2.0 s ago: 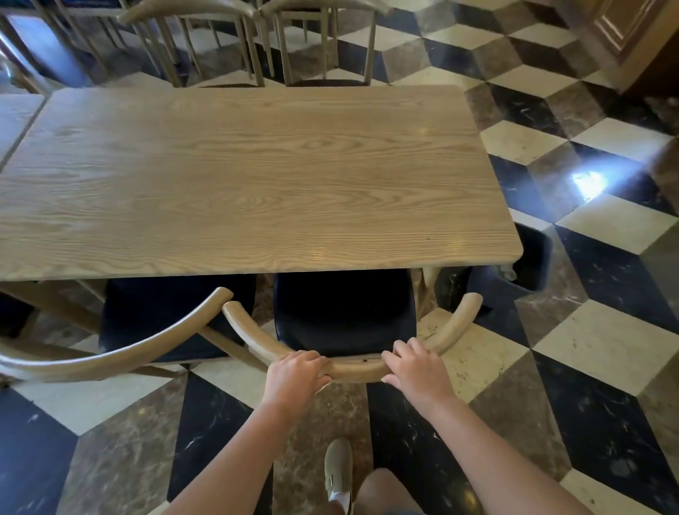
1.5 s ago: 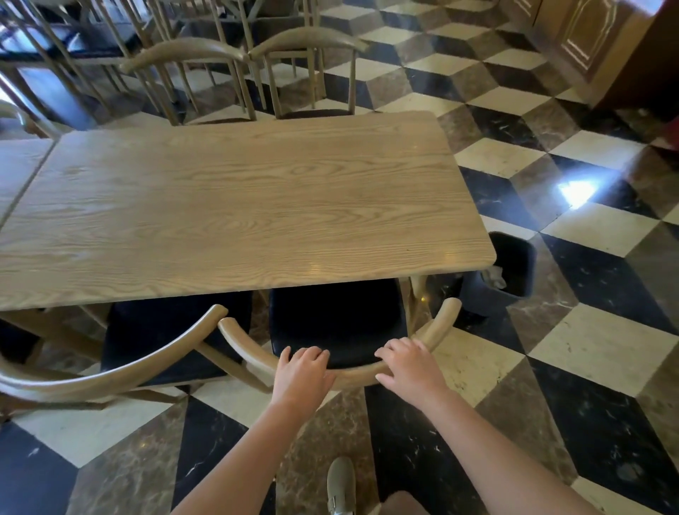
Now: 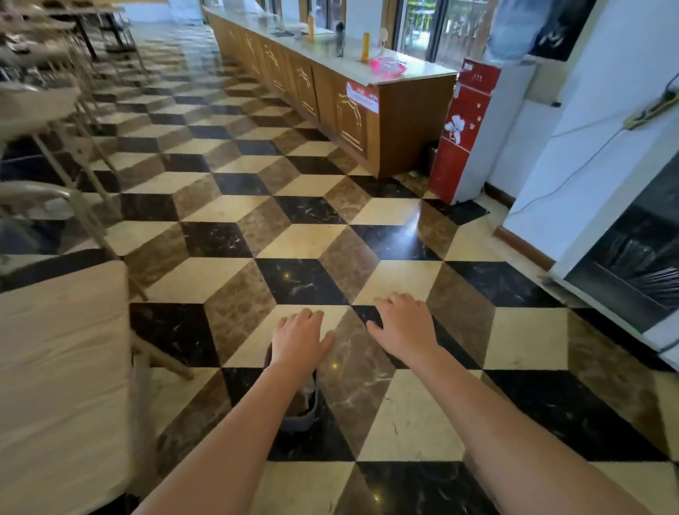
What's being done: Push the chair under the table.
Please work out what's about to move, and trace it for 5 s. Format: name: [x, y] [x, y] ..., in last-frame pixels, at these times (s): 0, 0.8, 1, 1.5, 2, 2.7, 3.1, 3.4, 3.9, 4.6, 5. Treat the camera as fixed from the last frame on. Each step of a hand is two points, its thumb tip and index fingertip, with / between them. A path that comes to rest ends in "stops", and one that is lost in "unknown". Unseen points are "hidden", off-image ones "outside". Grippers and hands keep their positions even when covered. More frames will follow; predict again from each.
wooden chair with black seat: [42, 239] [42, 239] [42, 239] [42, 239] [42, 239] [42, 239] [42, 239] [42, 239] [31, 239] [31, 253] [32, 257]
left hand: [332, 328]/[321, 316] [311, 208]/[300, 203] [293, 191]/[281, 188] [231, 148]/[220, 149] [170, 125]/[161, 127] [75, 114]/[63, 118] [24, 131]/[10, 137] outside outside [1, 178]/[4, 187] [6, 181]/[15, 189]
right hand: [367, 317]/[375, 303] [323, 191]/[322, 185] [302, 183]/[300, 178] [244, 146]/[241, 144] [178, 121]/[173, 119] [81, 111]/[74, 111] [26, 127]/[14, 128] outside outside outside outside

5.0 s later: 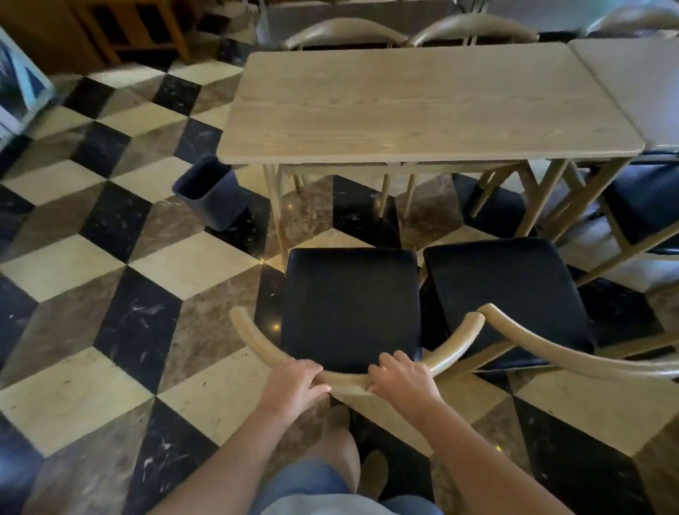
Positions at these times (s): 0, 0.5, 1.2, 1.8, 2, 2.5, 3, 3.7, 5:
wooden chair with black seat: [350, 319] [343, 288] [340, 227] [338, 213] [339, 211] [344, 216] stops
wooden chair with black seat: [520, 310] [520, 310] [520, 310] [520, 310] [520, 310] [520, 310] [520, 310] [514, 307] [486, 247]
left hand: [330, 381]/[322, 361] [314, 327]/[309, 309] [316, 237]/[310, 224] [321, 198]/[315, 191] [322, 200]/[316, 189] [430, 209]/[419, 201] [630, 317]/[596, 294] [625, 367]/[604, 347] [562, 247]/[546, 239]
right hand: [374, 386]/[377, 372] [361, 361]/[362, 340] [358, 245]/[361, 229] [347, 197]/[351, 193] [348, 197]/[352, 191] [445, 201]/[444, 194] [645, 296]/[634, 270] outside/[672, 353] [614, 271]/[610, 258]

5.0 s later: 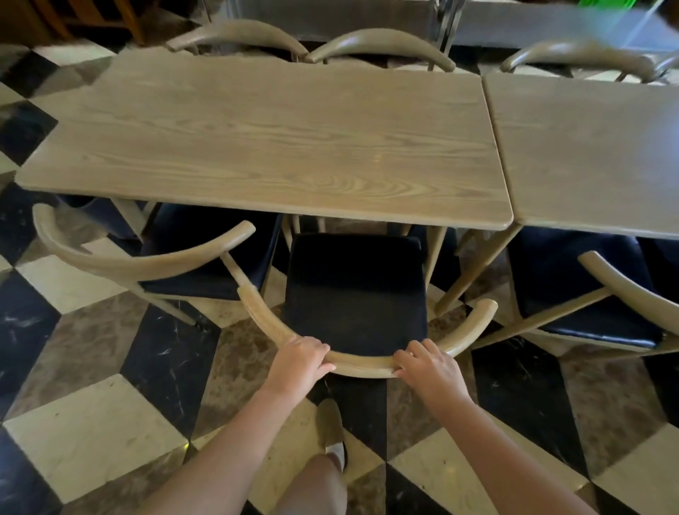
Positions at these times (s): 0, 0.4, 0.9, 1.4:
wooden chair with black seat: [356, 305] [356, 289] [360, 286] [361, 279]
left hand: [337, 358]/[332, 341] [328, 327]/[323, 309] [336, 304]/[331, 285] [343, 284]/[336, 272]
right hand: [406, 392]/[405, 374] [401, 346]/[397, 323] [403, 312]/[403, 296] [393, 291]/[394, 278]

